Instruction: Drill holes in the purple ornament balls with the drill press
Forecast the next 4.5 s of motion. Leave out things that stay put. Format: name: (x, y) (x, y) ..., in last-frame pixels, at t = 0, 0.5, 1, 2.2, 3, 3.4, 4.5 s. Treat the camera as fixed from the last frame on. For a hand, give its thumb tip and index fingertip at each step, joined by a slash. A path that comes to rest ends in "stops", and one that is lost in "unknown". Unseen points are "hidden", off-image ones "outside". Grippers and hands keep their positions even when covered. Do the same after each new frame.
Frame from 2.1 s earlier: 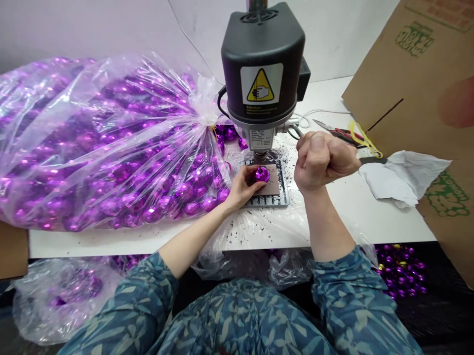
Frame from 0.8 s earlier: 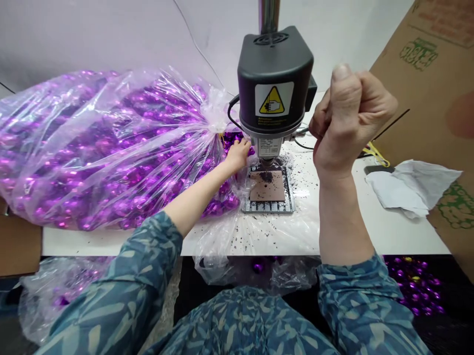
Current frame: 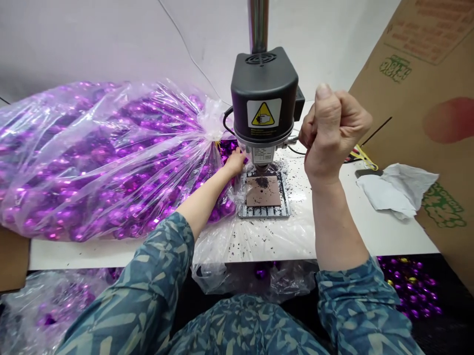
purple ornament ball: (244, 165) (251, 186) (252, 188) (263, 187) stops
drill press lever with red knob: (320, 126) (322, 116) (323, 117) (322, 121) (321, 139) (316, 161) (318, 153)
right hand: (329, 81)/(316, 130) (328, 63)/(314, 114) (339, 63)/(313, 119) (331, 78)/(320, 119) (334, 100)/(317, 145) (318, 136)/(320, 168) (320, 126)/(314, 162)

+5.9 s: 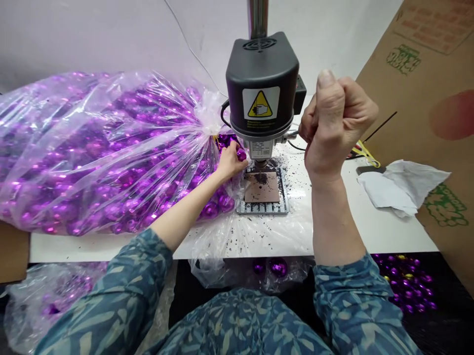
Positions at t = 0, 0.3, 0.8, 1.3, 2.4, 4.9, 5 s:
purple ornament ball: (241, 155) (249, 175) (255, 177) (262, 182) (262, 184) hidden hidden
drill press lever with red knob: (324, 118) (323, 118) (323, 119) (324, 120) (312, 165) hidden hidden
left hand: (246, 164)/(243, 151) (250, 172)/(243, 169) (256, 176)/(250, 169) (264, 188)/(258, 174) (267, 192)/(258, 178) (236, 279)/(241, 259) (243, 286)/(248, 253)
right hand: (331, 70)/(315, 120) (348, 75)/(320, 122) (327, 76)/(319, 130) (345, 73)/(324, 129) (311, 148)/(313, 173) unknown

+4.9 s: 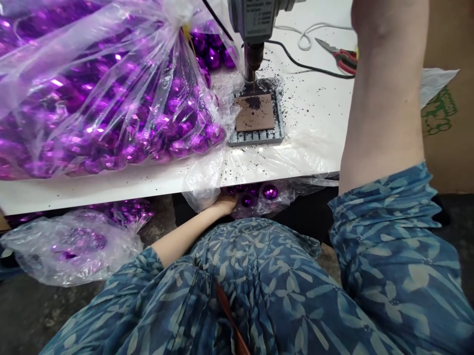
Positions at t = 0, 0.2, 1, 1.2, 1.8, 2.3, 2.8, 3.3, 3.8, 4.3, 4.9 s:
large tied bag of purple balls: (100, 89) (100, 89) (100, 89) (100, 89) (100, 89) (100, 89) (100, 89) (100, 89) (51, 83) (20, 77) (25, 67)
open clear plastic bag: (258, 197) (258, 198) (258, 198) (257, 196) (251, 202) (259, 205) (265, 206) (271, 202) (264, 194) (262, 206) (262, 206)

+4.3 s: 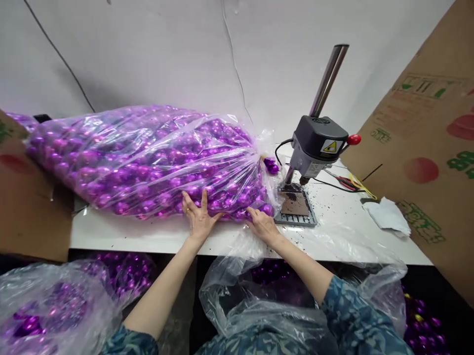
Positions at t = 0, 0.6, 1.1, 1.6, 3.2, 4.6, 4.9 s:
purple ornament ball: hidden hidden hidden hidden (275, 187) (293, 200) (293, 200)
large tied bag of purple balls: (157, 163) (169, 161) (164, 162) (163, 163) (243, 159) stops
left hand: (223, 210)/(202, 190) (213, 196)/(208, 182) (225, 204)/(223, 190) (227, 205)/(226, 193) (268, 179)/(274, 181) (296, 205)/(293, 196) (297, 205)/(290, 196)
right hand: (244, 224)/(247, 214) (265, 208)/(268, 197) (239, 198)/(240, 186) (242, 218)/(244, 199) (346, 116)/(344, 136) (349, 118)/(351, 140) (350, 116)/(355, 143)

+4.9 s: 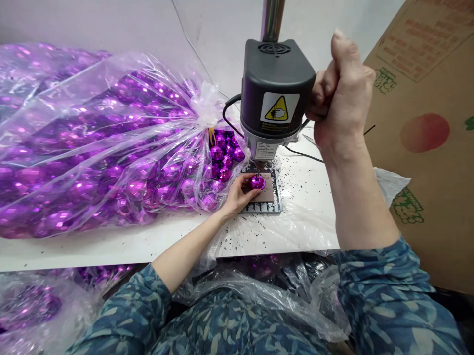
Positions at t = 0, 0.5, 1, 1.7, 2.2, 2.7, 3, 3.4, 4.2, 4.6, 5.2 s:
purple ornament ball: (258, 182) (257, 182) (258, 182) (258, 182) (252, 251) hidden hidden hidden hidden hidden hidden
purple ornament ball: hidden hidden hidden hidden hidden (226, 160) (245, 185) (251, 179) (251, 178) (255, 181) (258, 183)
drill press lever with red knob: (330, 97) (326, 149) (321, 164) (317, 172) (331, 117) (332, 115) (334, 117) (334, 119) (335, 106) (333, 89) (332, 99)
left hand: (261, 189)/(255, 176) (261, 190)/(255, 177) (261, 189)/(255, 177) (262, 189)/(255, 176) (258, 249)/(256, 233) (227, 175)/(232, 167) (247, 182)/(239, 174) (253, 183)/(247, 173) (254, 183)/(248, 172) (258, 187)/(252, 173) (260, 191)/(256, 176)
right hand: (336, 24)/(335, 91) (370, 95)/(324, 154) (334, 133)/(322, 174) (318, 150)/(312, 181) (359, 65)/(332, 121) (366, 68)/(332, 119) (358, 68)/(331, 119) (369, 71)/(333, 122) (369, 16)/(336, 100) (345, 5)/(325, 83) (358, 19)/(336, 97)

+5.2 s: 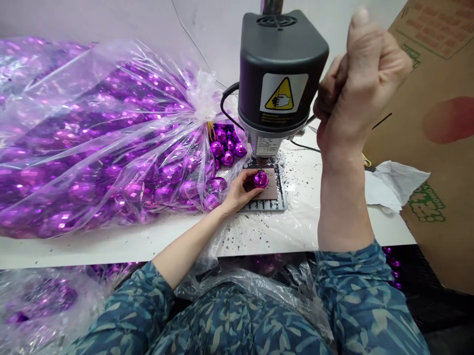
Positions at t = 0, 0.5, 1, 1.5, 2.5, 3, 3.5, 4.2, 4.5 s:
purple ornament ball: hidden hidden hidden hidden (229, 148) (249, 185) (253, 178) (261, 180) (260, 179)
drill press lever with red knob: (348, 81) (336, 152) (323, 167) (343, 138) (347, 124) (346, 126) (347, 128) (346, 129) (340, 145)
left hand: (264, 189)/(258, 172) (264, 189)/(258, 172) (264, 189)/(258, 172) (263, 189)/(256, 174) (240, 162)/(238, 153) (248, 185)/(248, 171) (253, 179)/(253, 166) (262, 186)/(259, 172) (263, 186)/(258, 172)
right hand: outside/(353, 78) (352, 116)/(336, 164) (328, 153)/(328, 175) (351, 99)/(328, 152) (388, 68)/(339, 130) (377, 77)/(337, 132) (375, 84)/(337, 137) (389, 87)/(343, 137) (365, 101)/(336, 155)

